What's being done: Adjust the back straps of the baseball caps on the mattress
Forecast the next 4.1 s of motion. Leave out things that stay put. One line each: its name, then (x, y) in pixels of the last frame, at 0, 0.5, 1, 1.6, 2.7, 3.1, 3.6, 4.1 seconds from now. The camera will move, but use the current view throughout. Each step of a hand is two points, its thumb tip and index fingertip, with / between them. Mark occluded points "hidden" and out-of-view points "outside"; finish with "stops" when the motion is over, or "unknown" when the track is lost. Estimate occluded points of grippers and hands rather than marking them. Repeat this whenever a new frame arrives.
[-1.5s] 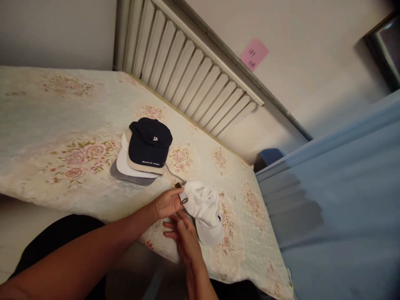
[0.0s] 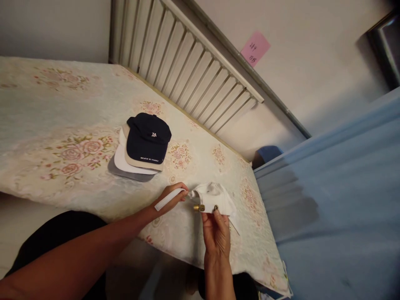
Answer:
white baseball cap with metal buckle: (214, 201) (218, 203) (246, 226) (256, 238) (234, 233) (236, 232) (244, 217) (230, 243)
left hand: (189, 192)/(188, 193) (186, 199)/(181, 205) (213, 218)/(213, 221) (218, 223)/(220, 225) (201, 214)/(199, 217) (217, 208)/(213, 211) (208, 236)/(203, 240) (209, 240)/(213, 240)
right hand: (215, 208)/(221, 198) (229, 212)/(231, 200) (267, 231)/(266, 213) (267, 232)/(261, 220) (211, 232)/(209, 221) (214, 233)/(208, 231) (264, 214)/(258, 207) (264, 231)/(247, 219)

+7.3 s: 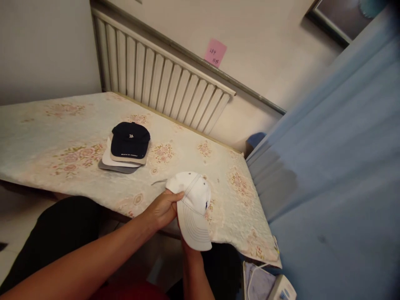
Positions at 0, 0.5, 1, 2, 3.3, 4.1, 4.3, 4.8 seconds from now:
white baseball cap with metal buckle: (191, 203) (191, 198) (187, 194) (184, 200) (184, 208) (184, 209) (186, 208) (195, 192)
left hand: (189, 194)/(192, 184) (188, 189)/(195, 185) (187, 192)/(194, 186) (181, 191)/(187, 183) (171, 213)/(172, 212) (155, 204)/(167, 201) (161, 202)/(168, 203) (177, 190)/(175, 192)

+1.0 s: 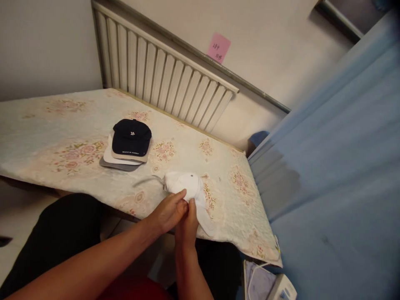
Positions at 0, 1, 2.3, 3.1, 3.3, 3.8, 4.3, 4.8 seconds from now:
white baseball cap with metal buckle: (189, 193) (186, 199) (186, 208) (186, 208) (187, 207) (197, 191) (193, 195) (191, 197)
left hand: (189, 191)/(196, 185) (183, 190)/(189, 182) (173, 212)/(174, 211) (156, 203)/(168, 200) (163, 201)/(169, 202) (178, 189)/(177, 191) (182, 198)/(180, 200) (180, 196)/(177, 200)
right hand: (193, 200)/(194, 191) (195, 202)/(196, 190) (200, 200)/(199, 197) (201, 201)/(200, 197) (200, 198)/(200, 196) (202, 180)/(203, 181) (189, 185)/(189, 186) (184, 188)/(185, 189)

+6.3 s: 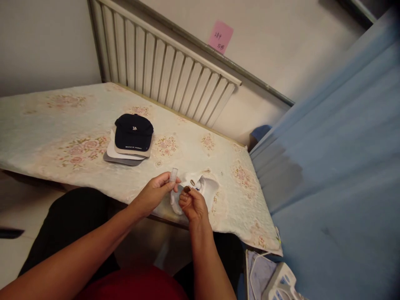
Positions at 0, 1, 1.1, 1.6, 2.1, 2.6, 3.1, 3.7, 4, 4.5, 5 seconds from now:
left hand: (177, 181)/(180, 183) (178, 195)/(177, 200) (179, 195)/(178, 200) (179, 195)/(177, 200) (179, 193)/(174, 200) (181, 192)/(175, 199) (180, 191)/(176, 198) (179, 191)/(175, 198) (178, 191)/(174, 198) (178, 191)/(176, 198) (180, 196)/(181, 199)

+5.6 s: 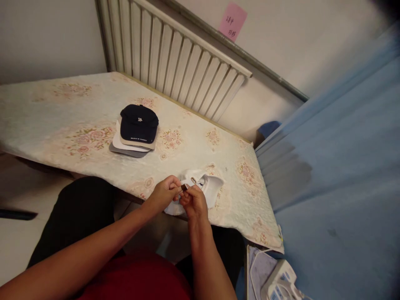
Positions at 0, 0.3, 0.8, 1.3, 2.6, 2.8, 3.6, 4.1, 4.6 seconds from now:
white baseball cap with metal buckle: (198, 187) (198, 187) (198, 187) (198, 187) (198, 185) (198, 185) (190, 191) (198, 175) (207, 176)
left hand: (183, 189)/(181, 188) (184, 189)/(179, 193) (184, 192)/(181, 196) (181, 194)/(177, 200) (176, 183)/(174, 185) (180, 183)/(177, 185) unknown
right hand: (185, 185)/(192, 191) (187, 184)/(194, 192) (185, 189)/(191, 194) (184, 193)/(190, 195) (172, 200)/(179, 180) (178, 193)/(179, 182) (184, 172)/(186, 173) (212, 172)/(211, 169) (226, 178)/(225, 174)

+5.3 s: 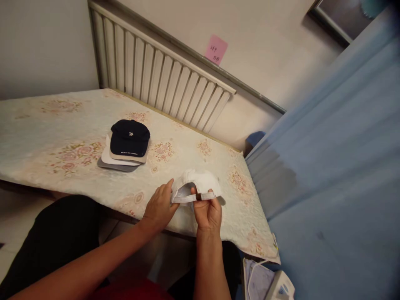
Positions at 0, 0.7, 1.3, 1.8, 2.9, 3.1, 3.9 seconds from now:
white baseball cap with metal buckle: (198, 187) (189, 189) (184, 196) (182, 196) stops
left hand: (177, 197)/(174, 181) (180, 200)/(179, 199) (167, 195)/(164, 197) (166, 195)/(164, 198) (164, 200)/(161, 203) stops
right hand: (210, 188)/(211, 184) (192, 188)/(192, 188) (174, 190)/(175, 188) (167, 192)/(168, 197) (168, 195)/(171, 197) (166, 196)/(170, 201) (166, 199)/(168, 200)

